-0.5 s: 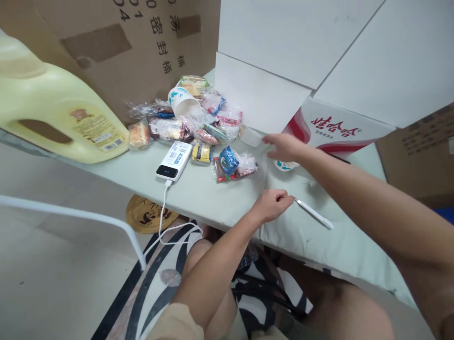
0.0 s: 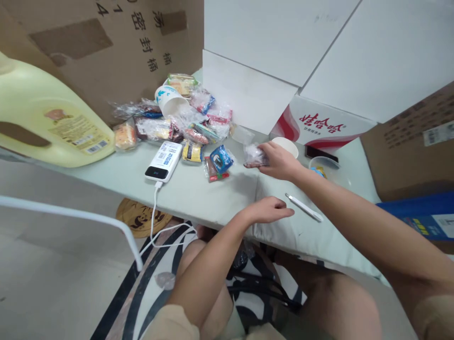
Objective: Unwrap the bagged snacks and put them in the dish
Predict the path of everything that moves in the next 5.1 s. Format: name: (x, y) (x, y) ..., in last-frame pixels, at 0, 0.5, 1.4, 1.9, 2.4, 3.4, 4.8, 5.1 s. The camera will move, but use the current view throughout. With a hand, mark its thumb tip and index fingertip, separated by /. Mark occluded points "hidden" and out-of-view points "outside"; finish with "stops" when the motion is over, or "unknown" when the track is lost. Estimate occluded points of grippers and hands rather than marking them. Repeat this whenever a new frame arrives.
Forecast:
brown snack packets: (255, 158) (284, 181) (277, 182) (276, 181) (280, 182) (283, 197) (278, 207) (276, 211)
clear plastic wrap: (253, 153) (289, 180) (281, 182) (281, 180) (284, 181) (287, 197) (287, 213) (282, 211)
white utility knife: (305, 208) (305, 208) (305, 208) (304, 207) (296, 195) (329, 216) stops
left hand: (296, 214)/(276, 215) (302, 194)/(288, 181) (290, 180)/(284, 177) (289, 179)/(278, 170) (292, 187)/(283, 172) (281, 197)/(280, 198) (268, 184)/(261, 194) (268, 195)/(262, 199)
right hand: (261, 166)/(256, 150) (296, 189)/(287, 180) (285, 205)/(272, 191) (311, 213)/(308, 211) (300, 202)/(291, 208) (294, 216)/(295, 202) (291, 241)/(282, 232) (286, 217)/(284, 203)

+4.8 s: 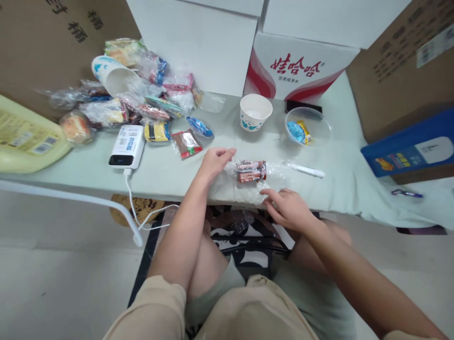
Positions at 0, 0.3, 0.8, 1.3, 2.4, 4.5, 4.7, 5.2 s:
brown snack packets: (250, 171) (251, 175) (253, 179) (322, 146) (316, 134) stops
left hand: (235, 149)/(231, 161) (240, 161)/(235, 167) (241, 147)/(239, 155) (237, 146)/(235, 156) (239, 147)/(237, 156) (230, 191)/(220, 199) (239, 182)/(230, 186) (234, 156)/(231, 166)
right hand: (267, 200)/(260, 194) (260, 179)/(259, 167) (250, 184)/(255, 174) (314, 155)/(314, 141) (310, 151)/(302, 149) (304, 175)/(288, 169) (294, 184)/(287, 177) (300, 165)/(297, 162)

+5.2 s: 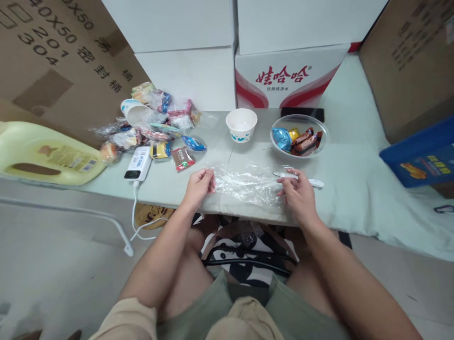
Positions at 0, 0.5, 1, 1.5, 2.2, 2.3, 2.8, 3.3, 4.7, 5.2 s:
clear plastic wrap: (247, 185) (241, 188) (242, 203) (248, 184) (253, 191) (252, 190) (251, 197) (252, 191) (257, 185) (253, 142)
left hand: (214, 169)/(213, 179) (209, 171)/(207, 177) (219, 176)/(218, 176) (228, 171)/(224, 157) (242, 193)/(245, 177) (239, 188)/(243, 181) (244, 180)/(236, 178) (249, 186)/(250, 185) (260, 188)/(264, 184) (240, 175)/(239, 175)
right hand: (281, 177)/(285, 173) (276, 188)/(279, 171) (262, 203)/(262, 181) (262, 183)/(267, 187) (264, 193)/(258, 183) (268, 187)/(263, 185) (268, 186)/(274, 168) (262, 189)/(264, 185) (261, 189)/(265, 188) (251, 146)/(258, 147)

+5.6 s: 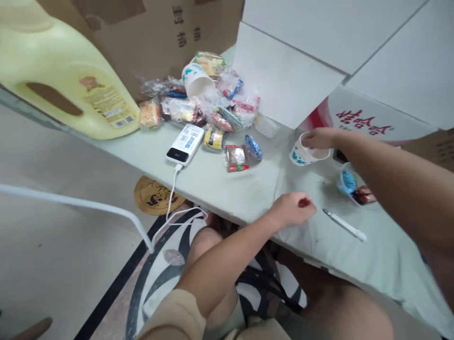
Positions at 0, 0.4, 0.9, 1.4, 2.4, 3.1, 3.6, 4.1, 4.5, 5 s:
blue snack packets: (253, 147) (254, 146) (310, 202) (304, 189) (294, 177) (310, 209) (308, 211) (317, 211) (335, 213) (317, 217)
clear plastic wrap: (253, 151) (252, 152) (317, 220) (305, 192) (297, 180) (301, 203) (297, 202) (307, 208) (319, 212) (300, 228)
white utility knife: (345, 225) (345, 225) (345, 225) (340, 218) (319, 215) (347, 217) stops
left hand: (314, 209)/(311, 211) (310, 220)/(308, 220) (325, 210)/(318, 198) (325, 189)/(301, 175) (310, 191)/(292, 168) (311, 196)/(300, 192) (296, 189)/(291, 175) (295, 193)/(291, 190) (312, 207)/(299, 207) (295, 211)/(293, 199)
right hand: (297, 136)/(307, 143) (257, 156)/(249, 144) (320, 218)/(324, 210) (348, 224)/(345, 214) (324, 220)/(311, 215) (321, 221)/(319, 213) (327, 224)/(322, 213) (347, 223)/(349, 210) (359, 235)/(356, 232) (334, 222)/(330, 209)

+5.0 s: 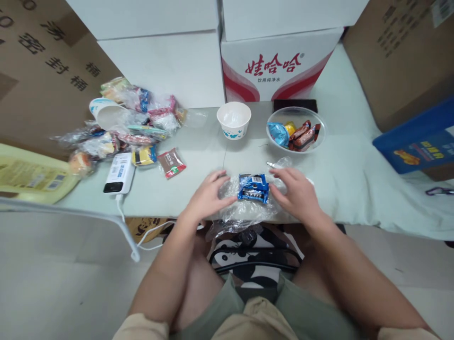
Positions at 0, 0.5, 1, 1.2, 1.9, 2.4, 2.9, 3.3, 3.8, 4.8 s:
blue snack packets: (253, 188) (251, 189) (256, 189) (261, 182) (318, 125) (296, 121) (294, 126) stops
clear plastic wrap: (248, 204) (245, 204) (234, 199) (240, 200) (247, 194) (250, 196) (249, 198) (242, 201) (253, 200) (251, 189)
left hand: (232, 192)/(229, 181) (237, 185)/(236, 189) (226, 170)/(223, 173) (222, 172)/(222, 176) (219, 171)/(220, 175) (221, 171)/(221, 174) (222, 172)/(224, 174) (228, 174)/(229, 169) (200, 160)/(197, 153) (209, 190)/(214, 189)
right hand: (269, 186)/(264, 174) (256, 199)/(246, 179) (259, 194)/(252, 179) (263, 189)/(256, 175) (316, 128)/(326, 107) (297, 105)/(304, 104) (293, 110)/(301, 111) (265, 206)/(253, 191) (273, 216)/(259, 193) (294, 207)/(307, 184)

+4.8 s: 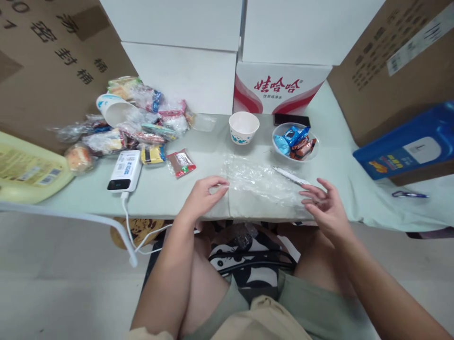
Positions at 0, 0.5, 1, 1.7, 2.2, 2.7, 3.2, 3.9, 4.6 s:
clear plastic wrap: (264, 186) (257, 181) (251, 182) (252, 180) (247, 179) (251, 196) (249, 182) (255, 178) (258, 173)
left hand: (228, 186)/(230, 186) (220, 160)/(222, 170) (219, 164)/(214, 160) (221, 164)/(221, 153) (216, 167)/(216, 154) (233, 179)/(235, 165) (241, 166)/(239, 167) (245, 166)/(241, 165) (253, 184)/(244, 170)
right hand: (301, 202)/(310, 183) (298, 182)/(300, 177) (286, 181)/(296, 174) (292, 189)/(284, 186) (275, 194)/(272, 185) (264, 205)/(271, 179) (252, 172)/(258, 173) (266, 174)/(265, 175) (273, 172)/(270, 171)

